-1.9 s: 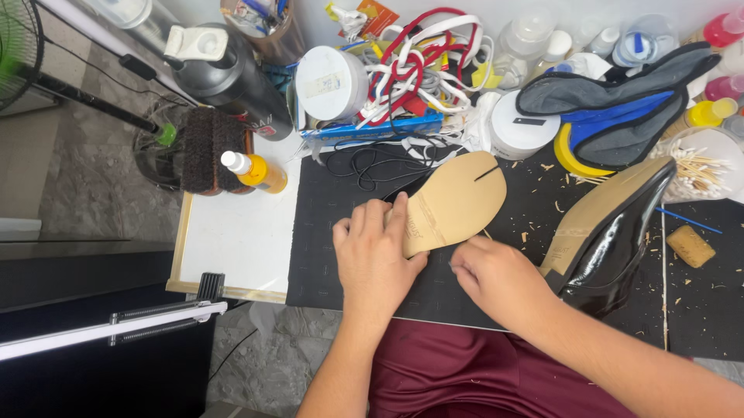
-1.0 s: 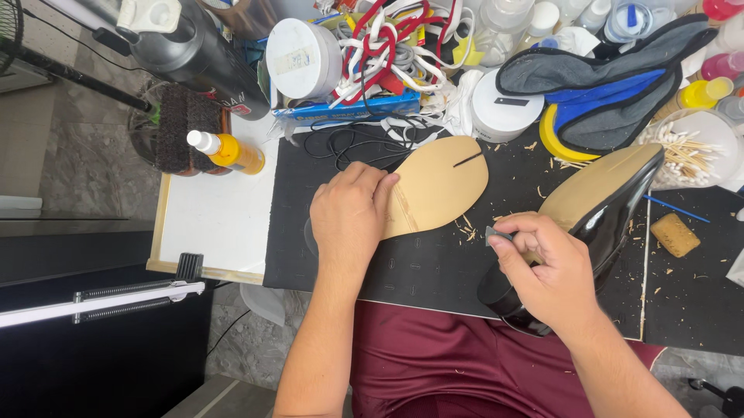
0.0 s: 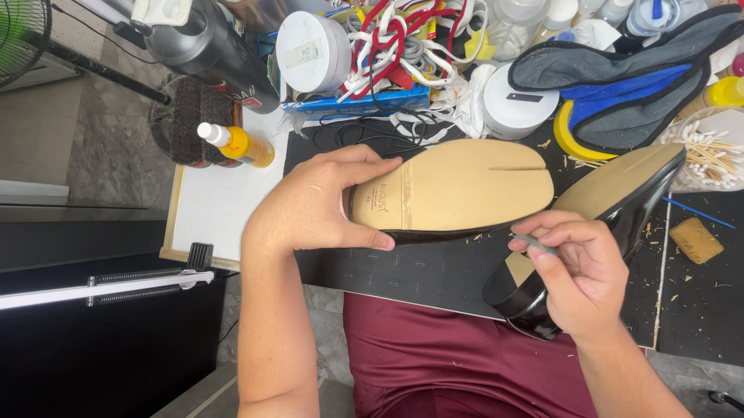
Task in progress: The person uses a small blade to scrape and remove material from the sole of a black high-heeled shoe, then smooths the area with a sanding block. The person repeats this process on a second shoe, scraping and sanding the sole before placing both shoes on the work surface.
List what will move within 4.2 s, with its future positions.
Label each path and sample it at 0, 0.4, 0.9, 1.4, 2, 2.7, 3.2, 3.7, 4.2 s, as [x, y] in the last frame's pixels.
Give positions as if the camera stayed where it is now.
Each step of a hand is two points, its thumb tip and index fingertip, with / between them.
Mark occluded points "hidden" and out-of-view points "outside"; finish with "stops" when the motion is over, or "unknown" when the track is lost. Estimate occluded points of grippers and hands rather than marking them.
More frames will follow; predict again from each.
black patent shoe with tan split-toe sole: [436, 192] [439, 196] [431, 198] [422, 199] [420, 199] [420, 200] [421, 197] [420, 204] [420, 197]
small grey-blue sanding piece: [534, 244] [520, 268] [510, 280] [494, 258] [424, 189] [427, 186] [425, 185] [423, 184] [425, 206]
left hand: [384, 249]/[400, 161] [383, 251]/[412, 161] [383, 246]/[411, 160] [389, 240]/[409, 165] stops
right hand: [538, 247]/[547, 239] [519, 271]/[527, 262] [509, 282]/[516, 273] [506, 266]/[503, 255] [437, 204]/[420, 192] [448, 206]/[421, 195] [447, 229]/[420, 224] [445, 203]/[421, 191] [442, 232]/[423, 224]

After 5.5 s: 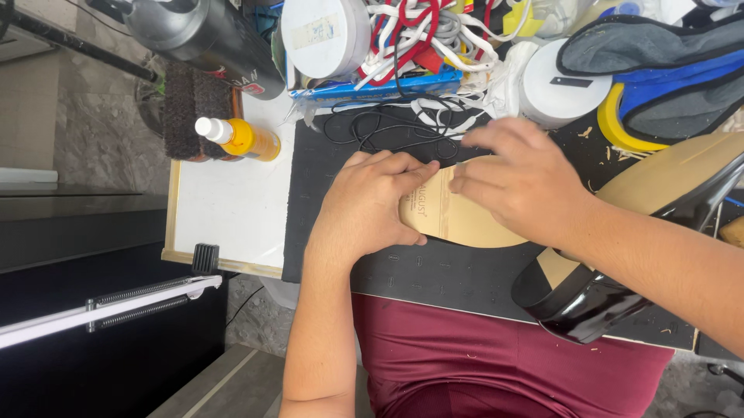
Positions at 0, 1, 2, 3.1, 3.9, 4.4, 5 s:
small grey-blue sanding piece: hidden [511, 172] [450, 188] [440, 199] [435, 203] [442, 221] [434, 202]
left hand: [415, 244]/[437, 165] [444, 198]/[422, 190] [424, 246]/[405, 179] stops
right hand: [478, 192]/[460, 181] [474, 194]/[508, 170] [452, 193]/[434, 180] [436, 189]/[451, 186] [434, 191]/[448, 189] [436, 210]/[457, 210] [433, 191]/[451, 188]

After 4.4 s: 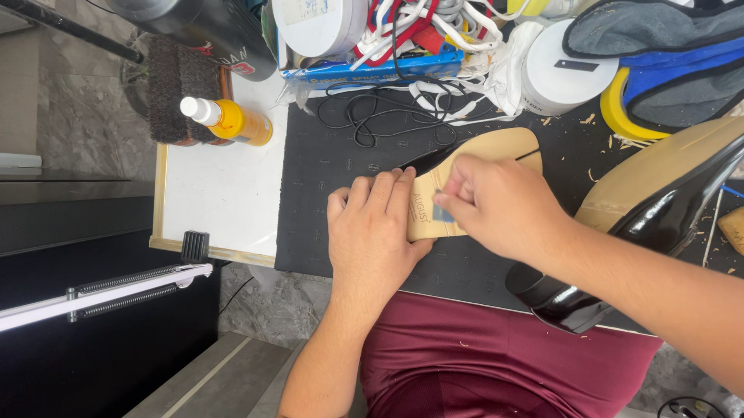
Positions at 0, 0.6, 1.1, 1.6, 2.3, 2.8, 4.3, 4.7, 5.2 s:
black patent shoe with tan split-toe sole: [439, 193] [442, 195] [441, 193] [441, 195] [439, 189] [438, 191] [481, 197] [478, 192] [418, 137]
small grey-blue sanding piece: [443, 211] [435, 192] [446, 216] [435, 178] [445, 208] [439, 195] [588, 260] [591, 262] [692, 268]
left hand: [426, 240]/[408, 168] [427, 241]/[410, 168] [427, 241]/[409, 167] [426, 237]/[408, 166] [426, 241]/[407, 166] [426, 240]/[408, 168] [422, 260]/[419, 165] [422, 252]/[419, 158] [398, 187]/[392, 133]
right hand: [437, 200]/[458, 200] [434, 180]/[453, 178] [443, 204]/[463, 203] [430, 166]/[446, 159] [439, 200]/[453, 194] [437, 183]/[448, 181] [590, 254]/[600, 251] [596, 259]/[606, 253] [686, 260]/[694, 258]

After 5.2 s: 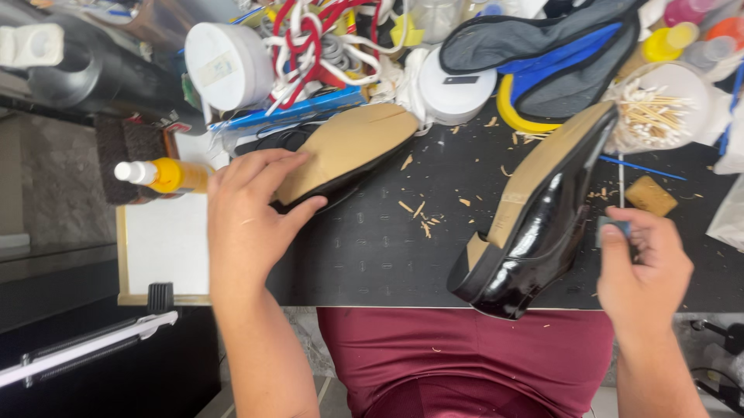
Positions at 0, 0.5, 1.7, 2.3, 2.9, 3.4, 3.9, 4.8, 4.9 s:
black patent shoe with tan split-toe sole: [320, 157] [312, 140] [296, 143] stops
black patent shoe with tan split-toe sole: [537, 215] [545, 215] [496, 212] [512, 221] [500, 196] [494, 199] [491, 199] [477, 196] [477, 198]
small grey-blue sanding piece: [611, 230] hidden [577, 224] stops
left hand: [321, 204]/[303, 157] [327, 194]/[279, 123] [477, 271]/[441, 177] [451, 244]/[437, 182] [475, 309]/[420, 194] [438, 291]/[424, 191] [436, 288]/[422, 190] [468, 244]/[419, 206] [471, 244]/[421, 206]
right hand: [608, 224]/[615, 220] [533, 216]/[594, 162] [523, 261]/[508, 180] [567, 287]/[535, 169] [531, 234]/[533, 170] [544, 229]/[497, 170] [541, 228]/[496, 172] [504, 220]/[476, 181] [505, 220]/[475, 184]

